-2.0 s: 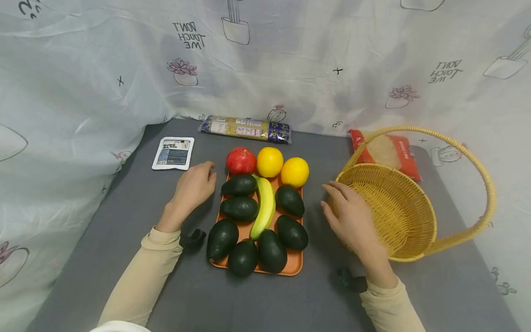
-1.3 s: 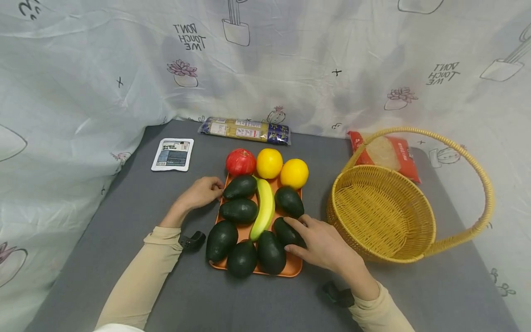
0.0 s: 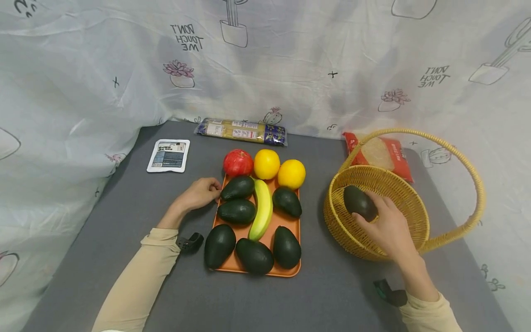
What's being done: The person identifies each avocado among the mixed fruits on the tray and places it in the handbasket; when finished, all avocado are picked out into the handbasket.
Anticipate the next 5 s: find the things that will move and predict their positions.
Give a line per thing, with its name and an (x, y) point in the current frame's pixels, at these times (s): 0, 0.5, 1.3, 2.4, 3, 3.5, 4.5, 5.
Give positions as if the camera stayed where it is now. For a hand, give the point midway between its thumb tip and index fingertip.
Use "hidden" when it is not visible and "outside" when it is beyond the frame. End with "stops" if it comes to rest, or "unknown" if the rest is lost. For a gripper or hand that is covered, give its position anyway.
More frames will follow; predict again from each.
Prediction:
dark green avocado: (359, 203) (351, 213) (347, 204) stops
dark green avocado: (286, 247) (286, 247) (286, 247) (284, 245) (345, 210) (388, 221) (365, 223) (373, 227)
right hand: (359, 205) (350, 214) (350, 207) (272, 247) (341, 212) (387, 227) (360, 222) (319, 223)

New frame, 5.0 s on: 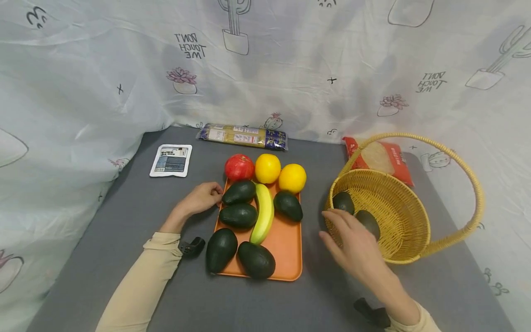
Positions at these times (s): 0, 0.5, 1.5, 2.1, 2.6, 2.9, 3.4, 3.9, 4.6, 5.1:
dark green avocado: (256, 260) (254, 260) (325, 215) (359, 220) (351, 220) (350, 220) (374, 239) stops
dark green avocado: (222, 250) (222, 250) (222, 250) (222, 250) (222, 250) (222, 250) (222, 250) (219, 252) (227, 255) (331, 210)
right hand: (319, 226) (243, 265) (321, 219) (355, 218) (350, 221) (351, 222) (306, 222) (216, 263) (221, 262) (326, 211)

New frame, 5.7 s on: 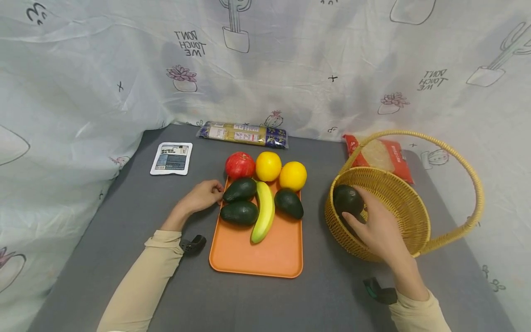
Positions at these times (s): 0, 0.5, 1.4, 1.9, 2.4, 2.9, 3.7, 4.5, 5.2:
dark green avocado: (348, 201) (350, 213) stops
dark green avocado: (289, 203) (289, 203) (289, 203) (286, 201) (286, 202) (317, 194) (368, 220) (356, 223) (352, 225)
right hand: (348, 202) (348, 214) (295, 194) (280, 196) (281, 203) (314, 194) (364, 221) (352, 223) (283, 199)

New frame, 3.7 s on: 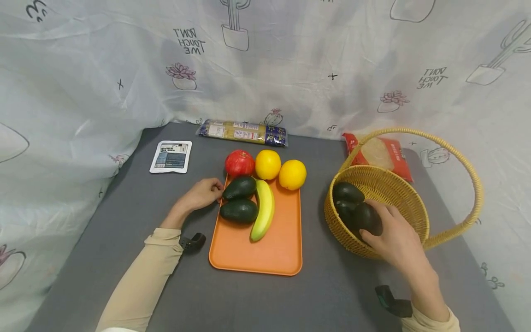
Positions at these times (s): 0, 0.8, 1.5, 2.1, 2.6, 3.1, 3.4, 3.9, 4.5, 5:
dark green avocado: (368, 219) (355, 221) (351, 223) stops
dark green avocado: (239, 210) (239, 210) (239, 210) (236, 212) (237, 206) (317, 193) (348, 196) (347, 198) (344, 206) (345, 207)
right hand: (363, 219) (351, 221) (283, 197) (228, 217) (231, 209) (312, 192) (348, 195) (347, 197) (344, 207) (344, 208)

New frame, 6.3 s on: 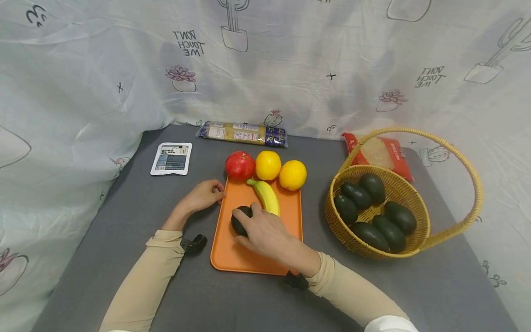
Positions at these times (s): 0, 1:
dark green avocado: (242, 220) (346, 190)
right hand: (231, 227) (342, 190)

